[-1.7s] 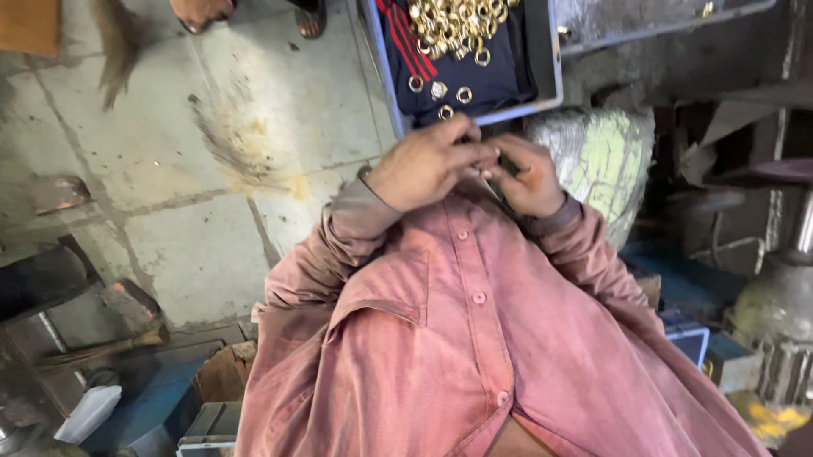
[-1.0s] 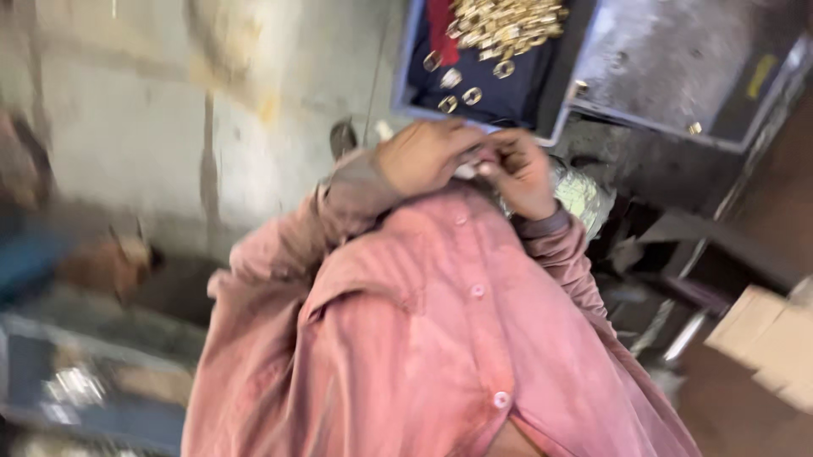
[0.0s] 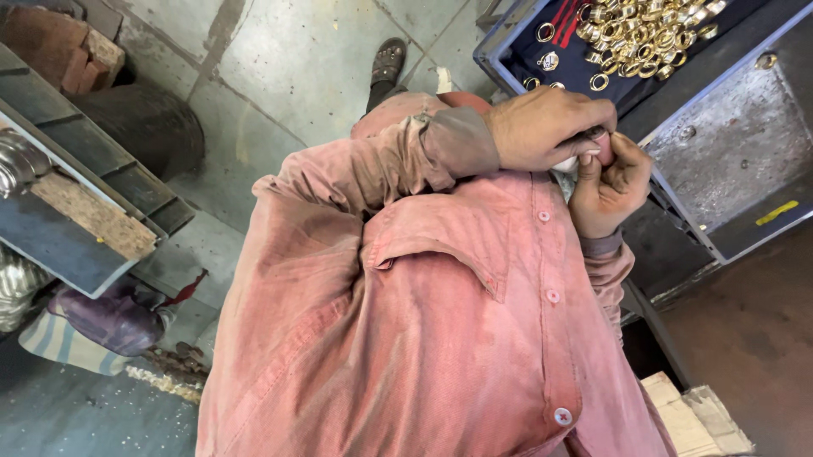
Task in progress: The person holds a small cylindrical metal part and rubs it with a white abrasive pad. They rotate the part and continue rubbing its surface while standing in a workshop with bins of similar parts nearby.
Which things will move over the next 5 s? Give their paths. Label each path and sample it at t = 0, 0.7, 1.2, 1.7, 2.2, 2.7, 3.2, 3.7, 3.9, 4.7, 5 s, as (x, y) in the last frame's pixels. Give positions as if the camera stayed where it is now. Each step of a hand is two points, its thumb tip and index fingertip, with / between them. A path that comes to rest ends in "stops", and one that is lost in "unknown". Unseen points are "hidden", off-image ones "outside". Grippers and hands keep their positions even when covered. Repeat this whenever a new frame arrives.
reddish cylindrical abrasive roll with white-backed strip: (602, 146) (557, 132) (535, 117) (533, 121) (580, 146) (572, 177) (528, 199) (524, 227) (515, 234) (488, 237) (480, 236)
left hand: (595, 150)/(598, 132) (545, 133)/(563, 107) (523, 116)/(536, 90) (520, 119)/(529, 96) (571, 149)/(573, 130) (563, 188)/(563, 163) (520, 214)/(519, 191) (514, 239)/(510, 221) (506, 247)/(506, 230) (476, 249)/(474, 229) (468, 250)/(468, 232)
right hand: (586, 153)/(614, 140) (540, 142)/(568, 126) (521, 129)/(547, 112) (523, 132)/(550, 117) (566, 154)/(591, 134) (562, 180)/(574, 160) (523, 200)/(532, 181) (520, 227)/(530, 208) (512, 234)/(521, 215) (484, 237)/(490, 219) (479, 234)/(486, 217)

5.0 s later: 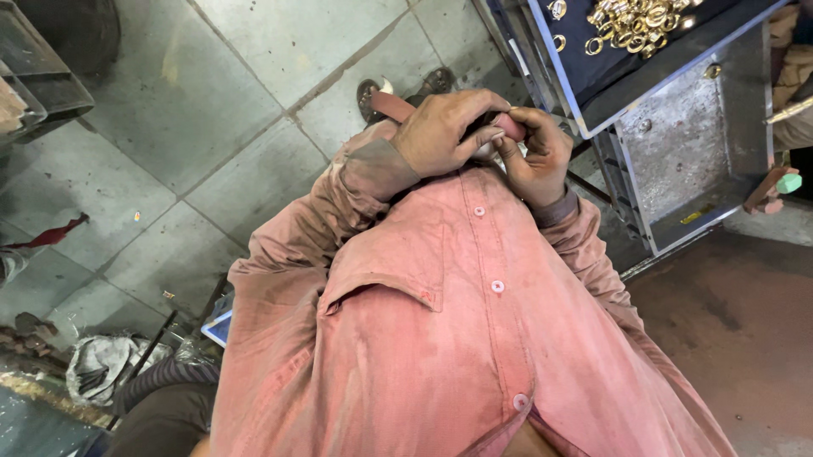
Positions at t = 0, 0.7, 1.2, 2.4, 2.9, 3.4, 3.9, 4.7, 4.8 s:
reddish cylindrical abrasive roll with white-backed strip: (508, 126) (500, 107) (503, 110) (494, 104) (497, 99) (493, 98) (510, 95) (509, 107) (507, 110)
left hand: (498, 133)/(504, 107) (488, 116)/(492, 87) (491, 117)/(495, 89) (482, 112)/(483, 83) (482, 108)/(486, 79) (480, 106)/(481, 78) (500, 103)/(492, 84) (499, 116)/(490, 98) (497, 121)/(490, 101)
right hand: (498, 135)/(512, 111) (492, 116)/(505, 89) (492, 120)/(507, 94) (484, 115)/(497, 88) (486, 111)/(500, 84) (487, 110)/(498, 83) (508, 105)/(521, 78) (506, 117)/(519, 92) (505, 120)/(516, 93)

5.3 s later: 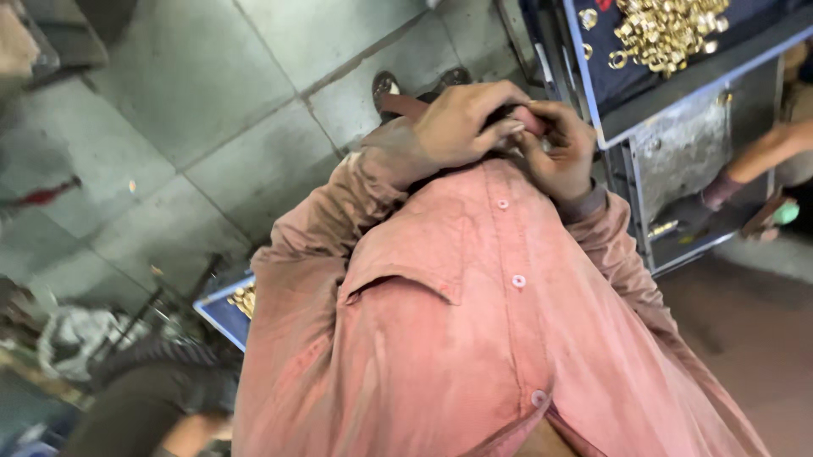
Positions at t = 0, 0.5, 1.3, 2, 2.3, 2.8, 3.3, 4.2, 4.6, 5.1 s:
reddish cylindrical abrasive roll with white-backed strip: (528, 121) (520, 122) (579, 46) outside outside (652, 113) (558, 205) (489, 263) (424, 285) (335, 311)
left hand: (518, 128)/(523, 102) (511, 126)/(517, 100) (567, 44)/(588, 21) outside outside (651, 91)/(654, 105) (559, 182)/(565, 190) (498, 257)/(492, 264) (436, 284)/(429, 291) (343, 312)/(339, 321)
right hand: (520, 130)/(531, 106) (508, 133)/(524, 108) (565, 57)/(589, 33) outside outside (665, 111)/(666, 127) (566, 212)/(571, 222) (497, 262)/(490, 275) (431, 278)/(422, 294) (337, 305)/(331, 319)

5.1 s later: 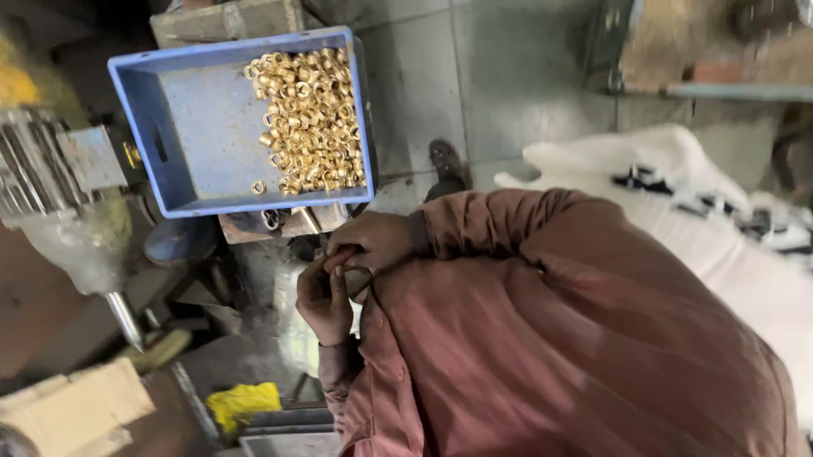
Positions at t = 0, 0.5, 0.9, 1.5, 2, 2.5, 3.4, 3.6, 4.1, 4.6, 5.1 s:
reddish cylindrical abrasive roll with white-backed strip: (339, 259) (349, 195) (346, 108) outside outside outside outside outside outside outside outside
left hand: (336, 267)/(323, 255) (345, 205)/(331, 192) (345, 115)/(333, 102) outside outside outside outside outside outside outside outside
right hand: (347, 267)/(332, 253) (353, 204)/(339, 191) (356, 110)/(338, 95) outside outside outside outside outside outside outside outside

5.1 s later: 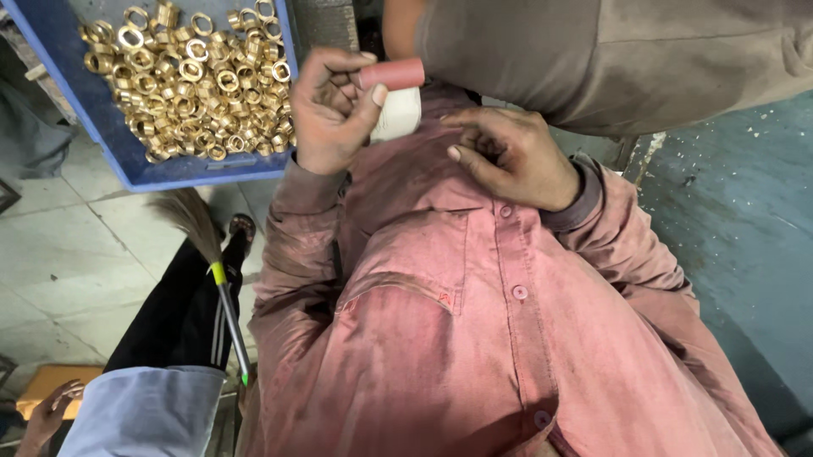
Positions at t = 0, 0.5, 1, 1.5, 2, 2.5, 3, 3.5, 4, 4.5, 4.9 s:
reddish cylindrical abrasive roll with white-backed strip: (390, 75) (463, 143) (511, 157) (538, 184) (436, 224) (329, 313) (263, 339) (45, 349) outside outside outside
left hand: (380, 89)/(362, 62) (457, 154)/(454, 128) (506, 170)/(499, 146) (544, 195)/(529, 184) (441, 238)/(421, 232) (334, 328)/(312, 327) (268, 356)/(250, 356) (50, 373)/(19, 376) outside outside outside
right hand: (458, 151)/(451, 121) (466, 158)/(464, 121) (516, 169)/(511, 133) (548, 185)/(537, 157) (449, 220)/(423, 201) (341, 297)/(312, 295) (279, 326)/(253, 328) (80, 331)/(45, 327) outside outside outside

